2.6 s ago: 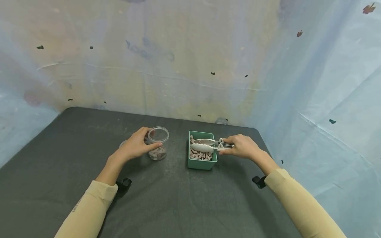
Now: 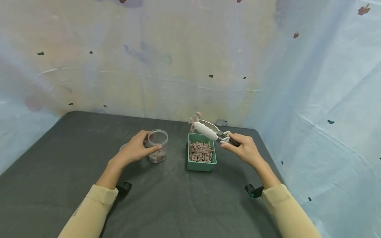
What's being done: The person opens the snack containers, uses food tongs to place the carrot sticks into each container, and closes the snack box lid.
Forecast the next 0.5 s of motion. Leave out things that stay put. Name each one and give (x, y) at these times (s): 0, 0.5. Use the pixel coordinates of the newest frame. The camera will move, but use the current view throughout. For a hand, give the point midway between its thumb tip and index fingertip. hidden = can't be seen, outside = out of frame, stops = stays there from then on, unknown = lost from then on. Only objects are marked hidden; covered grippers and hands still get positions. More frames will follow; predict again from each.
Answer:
white-tipped metal food tongs: (216, 135) (202, 130)
bunch of pinkish-brown snack sticks: (196, 121) (181, 117)
right hand: (221, 141) (208, 136)

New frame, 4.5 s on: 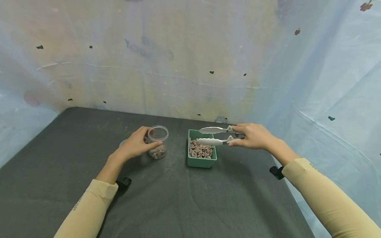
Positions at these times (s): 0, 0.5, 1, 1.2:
white-tipped metal food tongs: (222, 136) (223, 143) (220, 143) (218, 144)
right hand: (228, 136) (229, 142) (223, 142) (222, 142)

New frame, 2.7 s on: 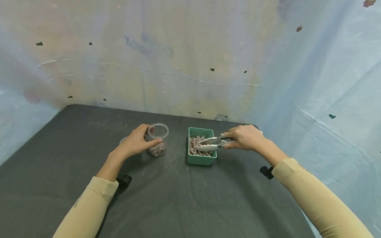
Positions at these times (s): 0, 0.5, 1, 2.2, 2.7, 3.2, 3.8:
white-tipped metal food tongs: (217, 143) (217, 143) (219, 143) (218, 138) (217, 135) (214, 133) (209, 128)
bunch of pinkish-brown snack sticks: (199, 143) (198, 142) (198, 141) (198, 132) (196, 130) (194, 125) (189, 123)
right hand: (223, 143) (224, 143) (225, 145) (225, 140) (224, 139) (222, 136) (217, 132)

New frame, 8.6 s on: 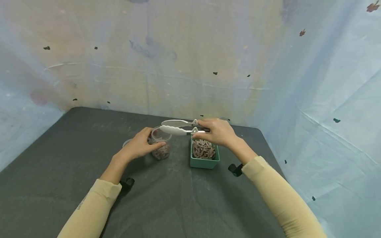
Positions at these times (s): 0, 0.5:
white-tipped metal food tongs: (185, 128) (204, 131)
right hand: (192, 129) (212, 133)

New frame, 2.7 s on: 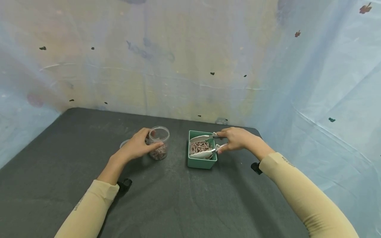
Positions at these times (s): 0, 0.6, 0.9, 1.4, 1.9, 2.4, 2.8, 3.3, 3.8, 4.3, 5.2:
white-tipped metal food tongs: (211, 145) (211, 148) (211, 147) (213, 148) (215, 146) (219, 144) (218, 140) (212, 135) (199, 129) (183, 130) (178, 130)
bunch of pinkish-brown snack sticks: hidden (195, 150) (195, 149) (195, 147) (196, 144) (200, 139) (201, 134) (195, 128) (181, 124) (165, 125) hidden
right hand: (214, 143) (214, 146) (215, 147) (217, 148) (221, 147) (225, 145) (227, 142) (222, 137) (208, 131) (193, 131) (186, 131)

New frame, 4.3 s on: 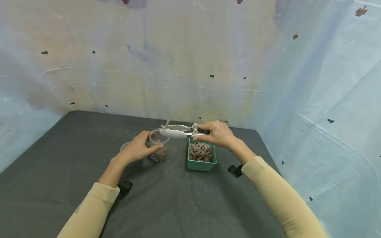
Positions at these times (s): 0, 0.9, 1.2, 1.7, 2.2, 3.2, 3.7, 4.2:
white-tipped metal food tongs: (183, 132) (178, 132) (181, 131) (192, 131) (209, 137) (217, 147) stops
right hand: (193, 133) (186, 133) (189, 132) (201, 133) (217, 139) (222, 145) (220, 145) (218, 144)

